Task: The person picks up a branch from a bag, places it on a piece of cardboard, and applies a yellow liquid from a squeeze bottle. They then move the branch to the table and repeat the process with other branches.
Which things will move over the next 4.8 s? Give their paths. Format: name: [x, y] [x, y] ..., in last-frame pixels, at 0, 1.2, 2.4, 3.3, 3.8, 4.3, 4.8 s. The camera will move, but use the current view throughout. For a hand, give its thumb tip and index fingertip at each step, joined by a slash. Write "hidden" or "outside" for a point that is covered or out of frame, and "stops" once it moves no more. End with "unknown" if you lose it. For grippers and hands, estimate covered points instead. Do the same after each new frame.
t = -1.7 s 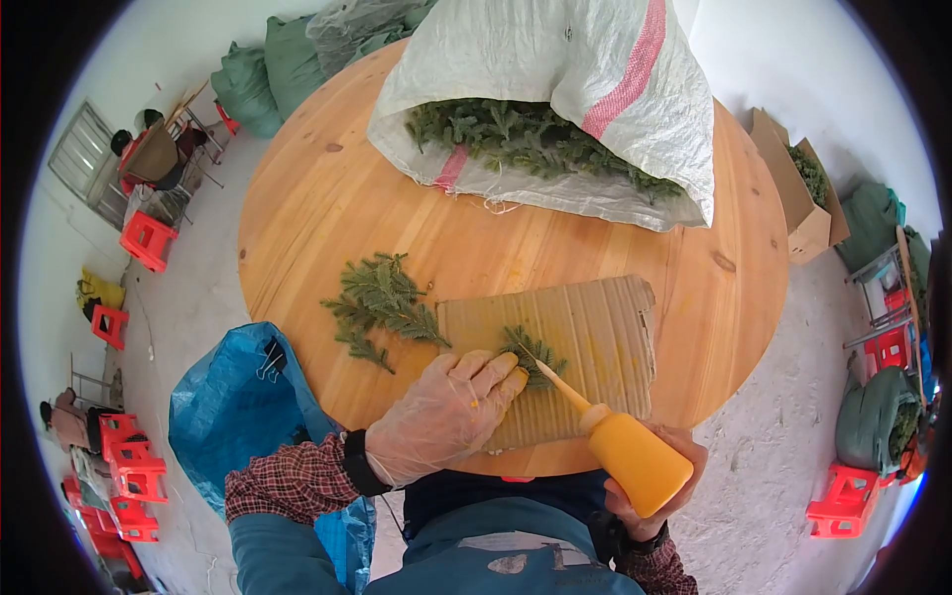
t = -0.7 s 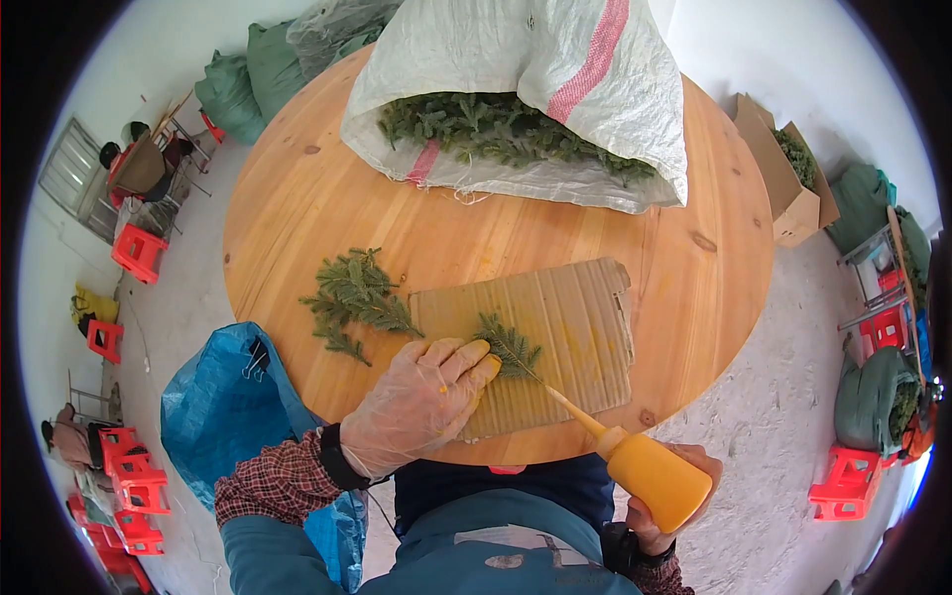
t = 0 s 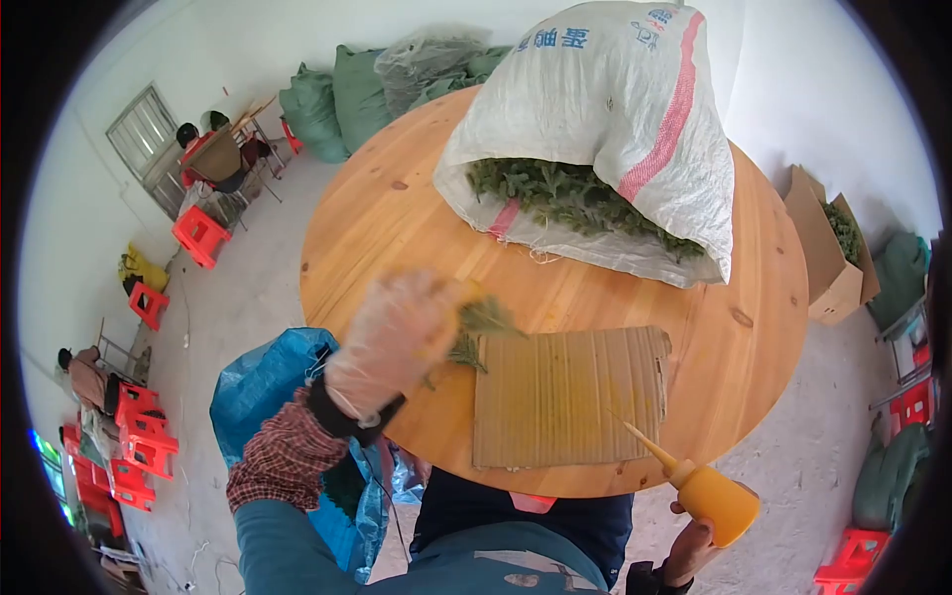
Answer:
yellow squeeze bottle: [714, 501] [745, 494] [730, 524] [710, 520] [700, 518] [664, 519] [644, 514]
bunch of green fir sprigs: [550, 190] [567, 200] [553, 215] stops
small green fir sprig: hidden hidden [575, 353] [552, 428] [554, 422] [564, 418] [564, 415]
left hand: [449, 320]/[467, 291] [553, 183]/[546, 155] [557, 328]/[577, 317] [523, 483]/[541, 460] [525, 444]/[539, 424] [531, 453]/[551, 422] [538, 452]/[548, 423]
right hand: [711, 524]/[733, 482] [740, 510]/[754, 481] [729, 549]/[745, 504] [706, 548]/[722, 496] [689, 547]/[713, 494] [625, 544]/[689, 498] [599, 539]/[676, 493]

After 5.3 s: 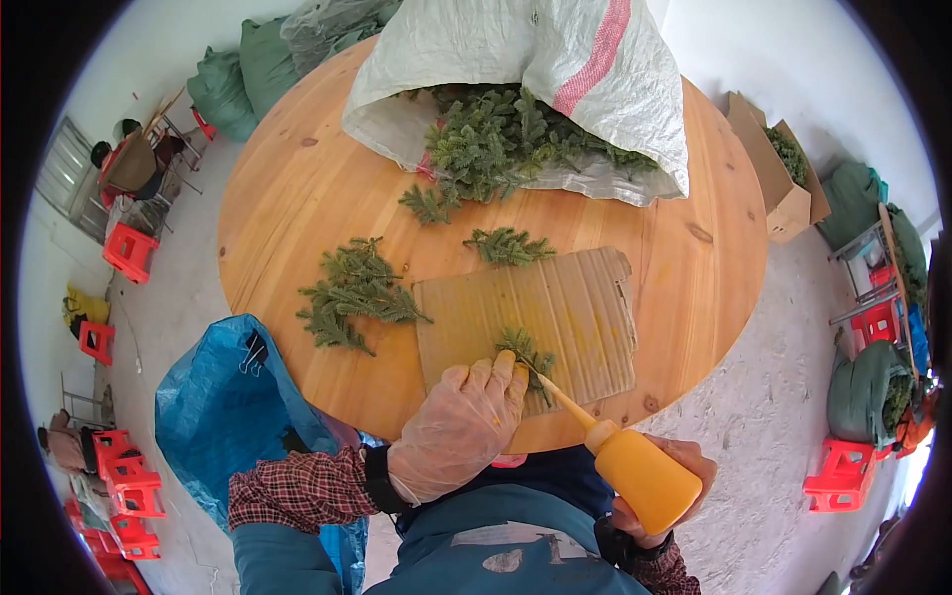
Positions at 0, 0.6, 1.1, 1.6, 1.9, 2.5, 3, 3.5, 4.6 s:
yellow squeeze bottle: [644, 476] [646, 483] [646, 504] [685, 512] [700, 489] [708, 472] [716, 469] [713, 471] [689, 463]
small green fir sprig: [527, 360] [528, 359] [528, 360] [531, 366] [525, 383] hidden hidden hidden hidden
small green fir sprig: [433, 205] [433, 205] [433, 205] [433, 205] [433, 205] [468, 222] [504, 240] [486, 351] [454, 378]
left hand: [502, 408]/[508, 371] [500, 405]/[511, 369] [501, 401]/[512, 371] [504, 390]/[513, 343] [494, 400]/[515, 356] [460, 241]/[472, 211] [493, 225]/[495, 242] [489, 399]/[482, 393] [439, 408]/[430, 385]
right hand: [597, 511]/[670, 446] [589, 516]/[674, 458] [587, 530]/[674, 479] [645, 550]/[707, 481] [678, 518]/[719, 449] [703, 500]/[714, 444] [699, 493]/[735, 443] [697, 494]/[722, 447] [673, 499]/[692, 434]

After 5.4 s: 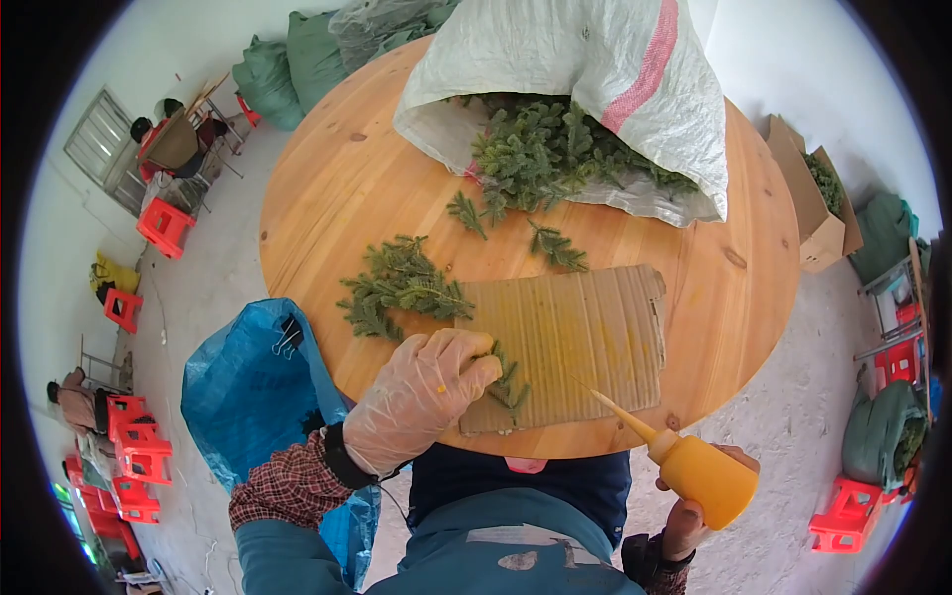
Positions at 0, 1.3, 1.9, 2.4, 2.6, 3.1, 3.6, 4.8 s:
yellow squeeze bottle: [705, 477] [715, 464] [717, 476] [670, 478] [645, 470] [622, 467] [622, 486] [623, 505]
small green fir sprig: [504, 379] [526, 289] [550, 349] [548, 344] stops
left hand: [464, 387]/[493, 360] [498, 300]/[527, 269] [509, 380]/[539, 339] [513, 392]/[539, 356] [511, 394]/[539, 356] [509, 394]/[532, 356] stops
right hand: [686, 509]/[708, 456] [701, 492]/[727, 442] [706, 510]/[726, 447] [620, 511]/[695, 451] [584, 500]/[681, 443] [561, 488]/[653, 444] [560, 507]/[652, 471] [566, 521]/[652, 489]

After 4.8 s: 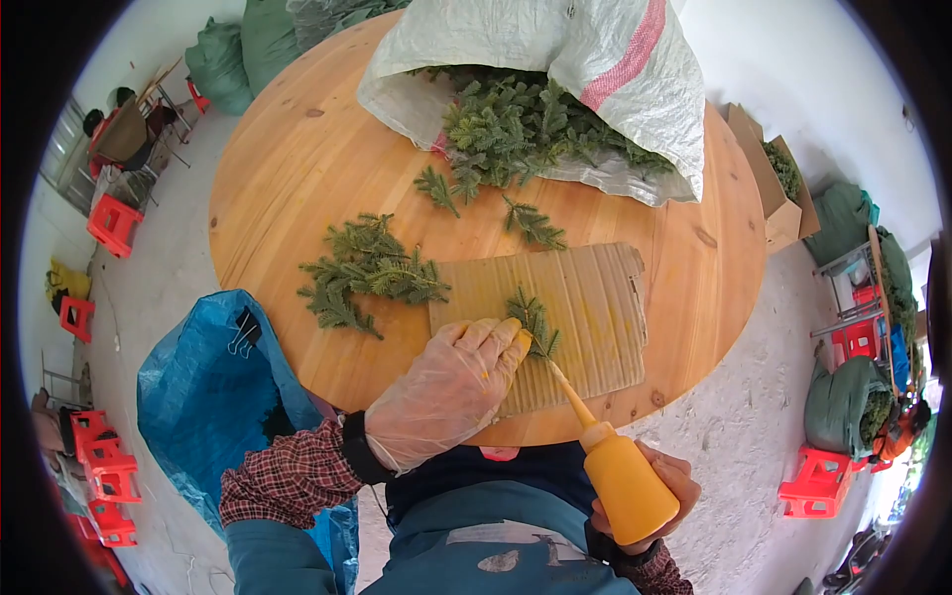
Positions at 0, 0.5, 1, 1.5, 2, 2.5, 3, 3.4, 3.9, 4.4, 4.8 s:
yellow squeeze bottle: [628, 485] [649, 493] [701, 476] [713, 457] [714, 451] [715, 462] [678, 460] [647, 458] [637, 465] [640, 485] [632, 479]
small green fir sprig: [531, 323] [533, 327] [545, 333] [365, 217] [380, 208] [395, 200] stops
small green fir sprig: [436, 189] [436, 189] [436, 189] [436, 189] [447, 179] [514, 330] [530, 343] [537, 340] stops
left hand: [495, 381]/[516, 339] [498, 380]/[520, 337] [514, 334]/[559, 292] [351, 228]/[355, 193] [447, 184]/[457, 170] [505, 371]/[519, 345] [517, 369]/[518, 320] [522, 366]/[520, 319] stops
right hand: [569, 507]/[657, 466] [591, 518]/[676, 470] [673, 504]/[718, 456] [705, 476]/[709, 436] [706, 472]/[725, 430] [704, 486]/[717, 439] [656, 491]/[697, 428] [596, 493]/[675, 432] [584, 495]/[664, 441] [582, 516]/[669, 458] [576, 510]/[661, 457]

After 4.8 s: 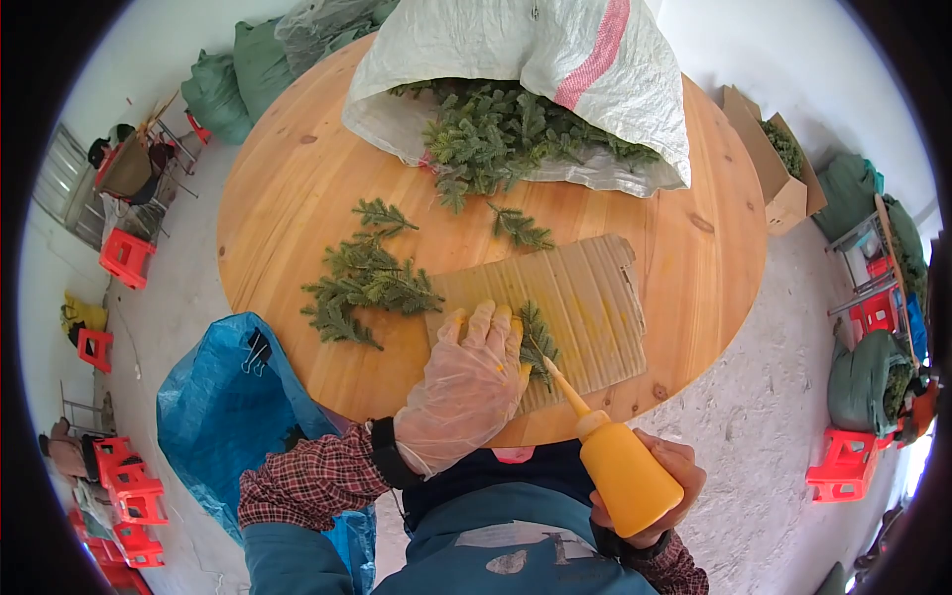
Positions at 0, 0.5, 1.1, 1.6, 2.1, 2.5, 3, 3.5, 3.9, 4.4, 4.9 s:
yellow squeeze bottle: [628, 475] [637, 499] [692, 490] [717, 453] [722, 448] [721, 450] [693, 453] [620, 454] [598, 450] [600, 454] [606, 467]
small green fir sprig: [519, 228] [519, 228] [519, 228] [519, 228] [526, 233] [508, 307] [506, 339] stops
small green fir sprig: [534, 341] [535, 344] [540, 353] [383, 251] hidden hidden hidden hidden hidden hidden hidden
left hand: [520, 371]/[507, 324] [522, 370]/[509, 323] [514, 342]/[523, 289] [363, 245]/[372, 212] [479, 209]/[478, 212] [499, 324]/[468, 328] [499, 371]/[488, 309] [505, 376]/[481, 307] unknown
right hand: [572, 507]/[656, 451] [585, 520]/[668, 472] [648, 521]/[717, 461] [704, 481]/[724, 430] [713, 472]/[734, 426] [714, 479]/[719, 428] [669, 485]/[704, 427] [564, 493]/[650, 426] [544, 487]/[631, 424] [544, 486]/[629, 431] [551, 495]/[636, 438]

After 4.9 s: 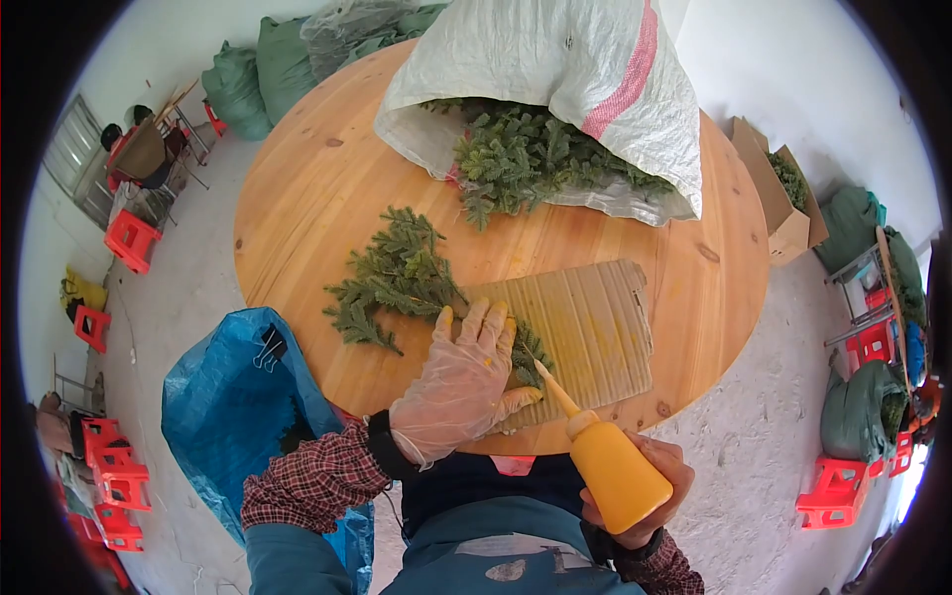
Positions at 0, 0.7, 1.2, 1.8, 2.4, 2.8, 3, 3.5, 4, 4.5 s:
yellow squeeze bottle: [617, 473] [628, 491] [663, 507] [712, 458] [718, 449] [724, 451] [718, 461] [682, 449] [662, 423] [675, 432]
small green fir sprig: [525, 351] [527, 353] [530, 355] [408, 227] [384, 223] [370, 221] stops
small green fir sprig: hidden hidden hidden hidden [475, 194] [544, 345] [551, 351] [545, 343] stops
left hand: [526, 396]/[501, 322] [531, 394]/[501, 322] [521, 389]/[503, 317] [392, 251]/[393, 229] [462, 205]/[451, 201] [497, 330]/[529, 305] [491, 342]/[525, 307] [520, 404]/[543, 365] stops
right hand: [564, 500]/[645, 447] [578, 520]/[653, 465] [610, 538]/[688, 478] [704, 474]/[725, 438] [705, 462]/[729, 428] [717, 468]/[728, 434] [704, 478]/[723, 443] [652, 483]/[702, 421] [629, 459]/[685, 395] [634, 467]/[696, 406]

